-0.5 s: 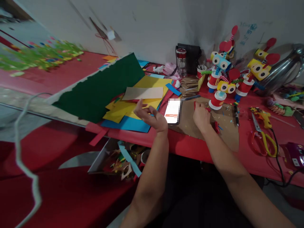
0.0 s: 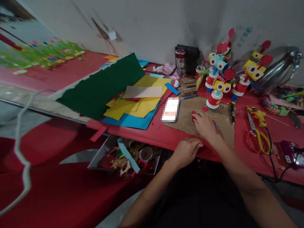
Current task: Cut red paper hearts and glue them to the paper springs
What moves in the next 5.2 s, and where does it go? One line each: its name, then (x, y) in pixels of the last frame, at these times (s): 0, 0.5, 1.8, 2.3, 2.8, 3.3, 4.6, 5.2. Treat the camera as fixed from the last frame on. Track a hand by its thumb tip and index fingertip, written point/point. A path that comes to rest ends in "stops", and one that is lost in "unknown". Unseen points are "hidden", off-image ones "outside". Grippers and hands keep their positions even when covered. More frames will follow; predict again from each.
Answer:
red paper spring: (194, 117) (198, 118) (198, 118) (198, 118) (198, 118) (196, 116) (202, 115) (199, 109)
red paper spring: (213, 126) (213, 126) (213, 126) (213, 126) (213, 126) (215, 121) (216, 117) (215, 116)
left hand: (198, 144)/(202, 147) (209, 168)/(223, 174) (193, 151)/(202, 149) (198, 166)/(204, 159) (190, 128)/(191, 122) (190, 117)/(193, 110) (198, 114)/(200, 110) (196, 99)/(199, 92)
right hand: (195, 120)/(190, 116) (208, 166)/(196, 149) (274, 216)/(261, 205) (225, 182)/(223, 188) (220, 146)/(217, 145) (215, 125)/(213, 120) (216, 120)/(213, 116) (215, 120)/(214, 117)

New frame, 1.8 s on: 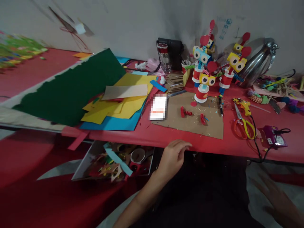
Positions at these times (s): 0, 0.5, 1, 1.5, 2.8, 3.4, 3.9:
red paper spring: (186, 113) (186, 113) (186, 113) (185, 111) (190, 110) (186, 103) (186, 103)
red paper spring: (203, 119) (203, 119) (203, 119) (205, 114) (205, 110) (204, 110) (201, 112)
left hand: (184, 145)/(193, 142) (190, 159)/(196, 151) (179, 124)/(180, 117) (180, 113)/(182, 105) (187, 109)/(189, 105) (183, 94)/(186, 87) (202, 116)/(206, 111)
right hand: (260, 190)/(249, 183) (216, 169)/(215, 174) (209, 138)/(207, 137) (204, 118)/(202, 113) (205, 113)/(202, 110) (204, 113)/(202, 110) (202, 113)/(201, 112)

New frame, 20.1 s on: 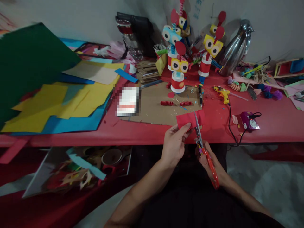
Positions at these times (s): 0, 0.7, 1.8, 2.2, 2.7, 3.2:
scissors with red and yellow handles: (201, 146) (201, 143) (221, 137) (228, 135) (225, 132) (219, 134)
red paper sheet: (187, 120) (184, 120) (85, 94) stops
small red paper piece: hidden (199, 120) (199, 120) (209, 126) (209, 136) (204, 138)
left hand: (195, 124)/(188, 124) (192, 123)/(186, 123) (206, 124)/(207, 114) (209, 126)/(209, 121) (213, 133)/(210, 132) (204, 138)/(198, 132)
right hand: (198, 154)/(193, 144) (196, 144)/(194, 146) (222, 139)/(214, 148) (222, 138)/(219, 140) (208, 138)/(214, 132) (204, 139)/(210, 130)

